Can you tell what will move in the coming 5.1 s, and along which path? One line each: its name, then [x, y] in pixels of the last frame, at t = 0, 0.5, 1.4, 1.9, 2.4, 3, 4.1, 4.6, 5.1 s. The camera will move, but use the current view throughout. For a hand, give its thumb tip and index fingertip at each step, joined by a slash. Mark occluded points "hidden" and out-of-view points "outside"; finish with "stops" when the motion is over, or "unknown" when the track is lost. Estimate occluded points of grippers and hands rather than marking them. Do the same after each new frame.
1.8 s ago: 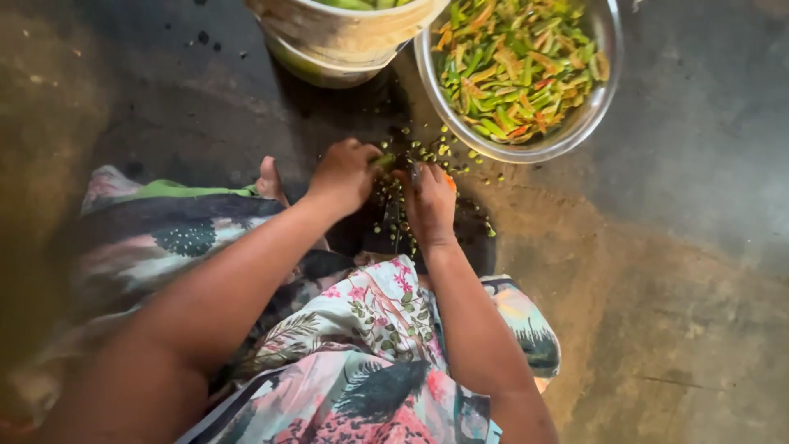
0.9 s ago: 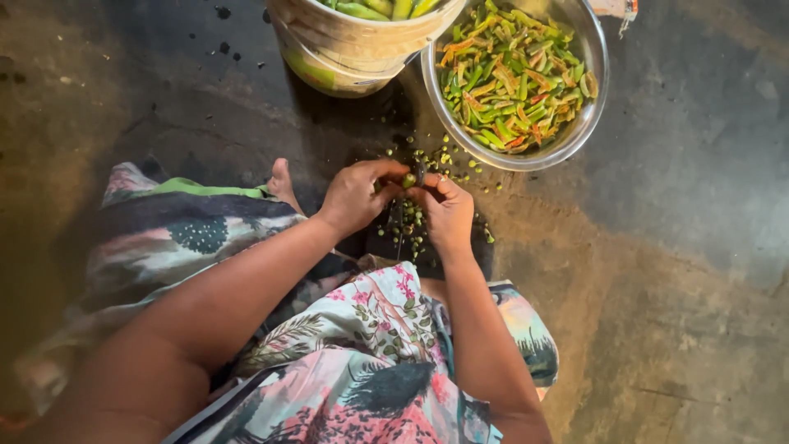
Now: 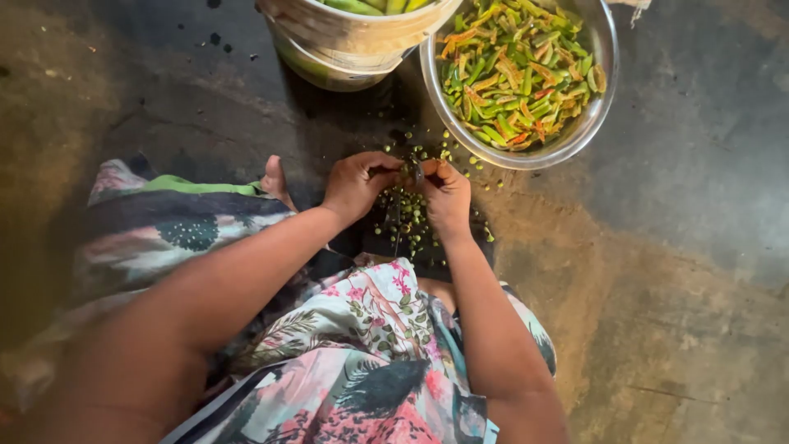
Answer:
small green gourd: [408, 176] [400, 169] [413, 152] [403, 181] [401, 178] [400, 174] [393, 202] [375, 185] [370, 172]
left hand: [397, 177]/[398, 163] [401, 182]/[394, 170] [403, 148]/[405, 140] [398, 190]/[398, 176] [391, 180]/[393, 166] [390, 172]/[389, 161] [396, 190]/[394, 189] [380, 198]/[375, 199] [372, 183]/[382, 174]
right hand: [416, 178]/[416, 174] [408, 186]/[407, 184] [418, 159]/[416, 149] [404, 196]/[409, 190] [413, 186]/[408, 177] [411, 177]/[408, 170] [408, 190]/[400, 189] [396, 228]/[395, 217] [367, 247]/[375, 237]

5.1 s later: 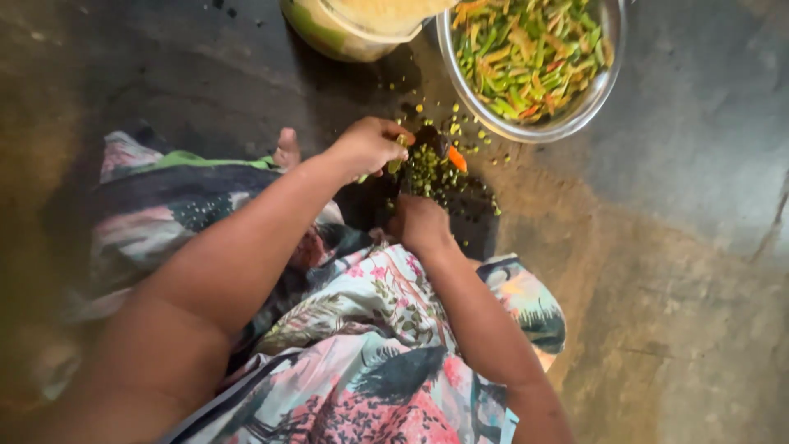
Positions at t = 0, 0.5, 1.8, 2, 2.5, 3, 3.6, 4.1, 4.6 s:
small green gourd: [401, 142] [419, 160] [414, 149] [426, 130] [433, 169] [452, 167] [456, 157] [453, 162] [451, 168]
small green gourd: hidden hidden hidden hidden hidden [419, 154] [428, 150] [413, 134] [420, 163]
left hand: [404, 153]/[412, 144] [410, 161]/[413, 163] [413, 147]/[411, 141] [424, 132]/[420, 122] [425, 167]/[419, 155] [418, 166]/[421, 148] [421, 156]/[425, 139] [412, 137]/[413, 129] [425, 175]/[423, 153]
right hand: [393, 221]/[400, 211] [412, 176]/[419, 162] [423, 151]/[423, 146] [433, 139]/[434, 129] [443, 161]/[439, 153] [431, 172]/[440, 161] [435, 159]/[439, 151] [427, 148]/[439, 141] [428, 169]/[430, 165]

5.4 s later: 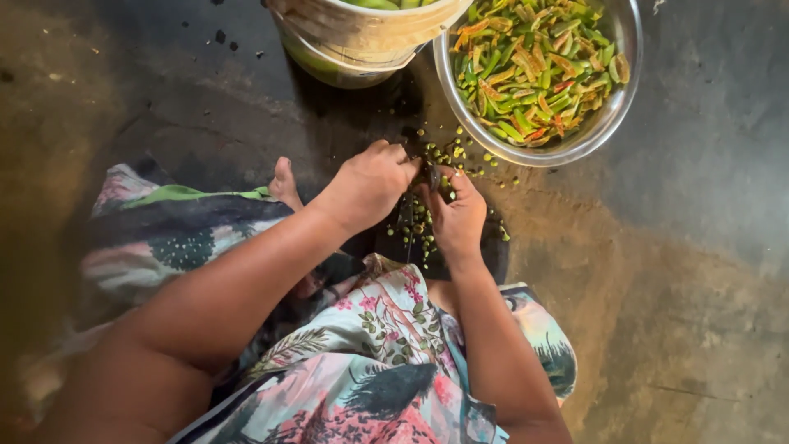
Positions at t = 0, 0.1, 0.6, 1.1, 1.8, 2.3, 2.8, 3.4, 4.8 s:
small green gourd: [414, 164] [415, 165] [402, 161] [417, 185] [423, 186] [419, 188] [421, 161] [425, 188] [427, 203]
left hand: [399, 179]/[409, 169] [402, 180]/[412, 169] [398, 174]/[400, 160] [412, 194]/[414, 175] [414, 191]/[418, 175] [410, 184]/[407, 172] [419, 154]/[418, 144] [421, 194]/[416, 183] [417, 196]/[417, 185]
right hand: [424, 185]/[433, 171] [422, 187]/[430, 177] [417, 177]/[428, 167] [432, 197]/[444, 181] [433, 197]/[431, 184] [420, 187]/[422, 190] [432, 167]/[428, 162] [428, 197]/[428, 189] [434, 192]/[432, 185]

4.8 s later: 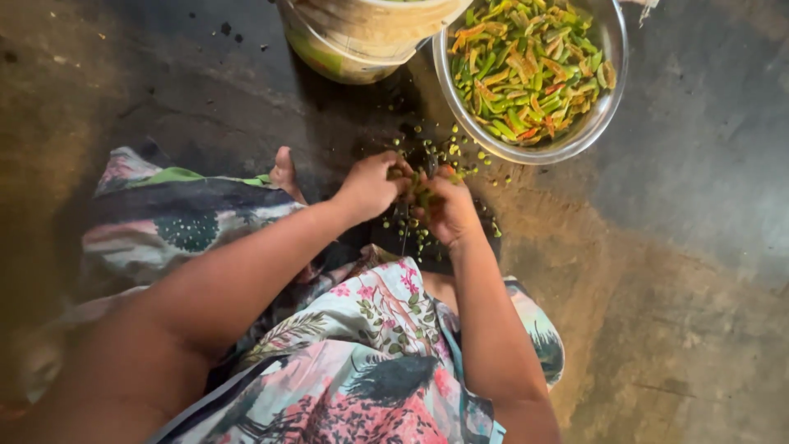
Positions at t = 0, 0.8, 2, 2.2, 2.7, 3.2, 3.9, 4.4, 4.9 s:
small green gourd: [419, 189] [413, 175] [422, 171] [422, 168] [416, 161] [419, 174] [416, 163] [418, 182] [557, 109]
left hand: [410, 182]/[410, 172] [408, 176]/[411, 165] [408, 170]/[415, 160] [403, 168]/[414, 161] [407, 161]/[406, 156] [406, 174]/[409, 165] [411, 162]/[410, 157] [417, 179]/[403, 179] [405, 187]/[408, 162]
right hand: [426, 177]/[425, 171] [415, 184]/[418, 186] [429, 181]/[427, 172] [435, 181]/[430, 173] [421, 164]/[419, 163] [421, 180]/[422, 175] [419, 168]/[419, 159] [417, 179]/[416, 172] [537, 115]/[555, 106]

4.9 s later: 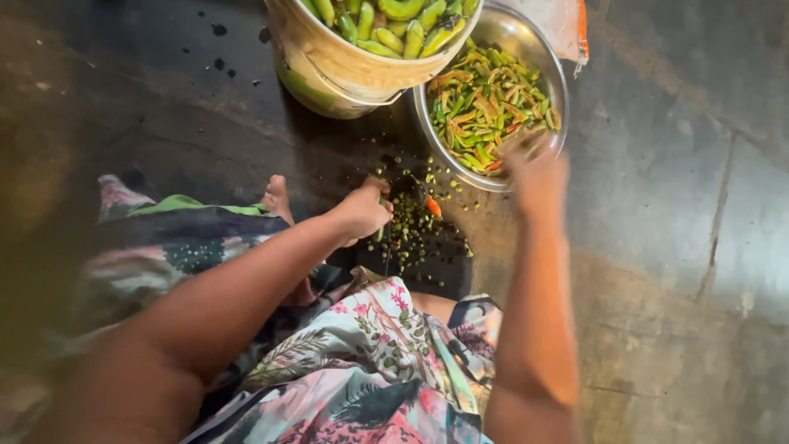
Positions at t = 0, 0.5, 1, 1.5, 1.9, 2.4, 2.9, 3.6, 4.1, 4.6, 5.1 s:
small green gourd: [382, 222] [398, 210] [406, 200] [392, 180] [403, 204] [404, 205] [397, 198] [392, 186] [408, 168] [401, 207] [405, 202]
left hand: [390, 212]/[392, 189] [390, 220]/[399, 198] [388, 200]/[401, 191] [384, 188]/[386, 185] [393, 217]/[395, 197] [391, 210]/[399, 194] [394, 197]/[396, 188] [391, 191]/[391, 183] [406, 166]/[406, 159] [389, 202]/[387, 197] [396, 207]/[398, 198]
right hand: [507, 151]/[520, 144] [459, 204]/[460, 193] [407, 211]/[412, 209] [402, 198]/[405, 189] [409, 221]/[410, 207] [410, 215]/[412, 204] [399, 206]/[397, 199] [396, 203]/[394, 191] [415, 180]/[411, 170] [397, 219]/[407, 211] [409, 212]/[411, 202]

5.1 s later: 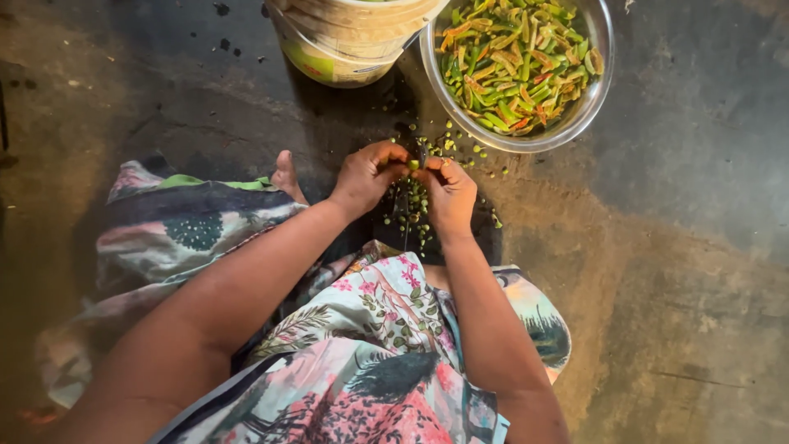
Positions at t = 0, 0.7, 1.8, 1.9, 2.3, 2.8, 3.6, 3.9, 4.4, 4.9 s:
small green gourd: [413, 164] [404, 169] [414, 142] [417, 140] [429, 142] [417, 167] [407, 178] [408, 173] [429, 136] [405, 192]
left hand: [404, 170]/[405, 160] [399, 160]/[398, 152] [412, 142]/[409, 127] [411, 135]/[406, 121] [393, 129]/[388, 110] [406, 165]/[410, 158] [407, 153]/[403, 150] [408, 146]/[404, 144] [398, 117]/[399, 114] [402, 180]/[410, 173]
right hand: [419, 174]/[419, 163] [413, 166]/[411, 159] [426, 156]/[433, 136] [431, 152]/[437, 132] [480, 149]/[486, 132] [426, 173]/[422, 164] [413, 164]/[410, 159] [415, 157]/[414, 151] [465, 136]/[468, 131] [410, 186]/[408, 177]

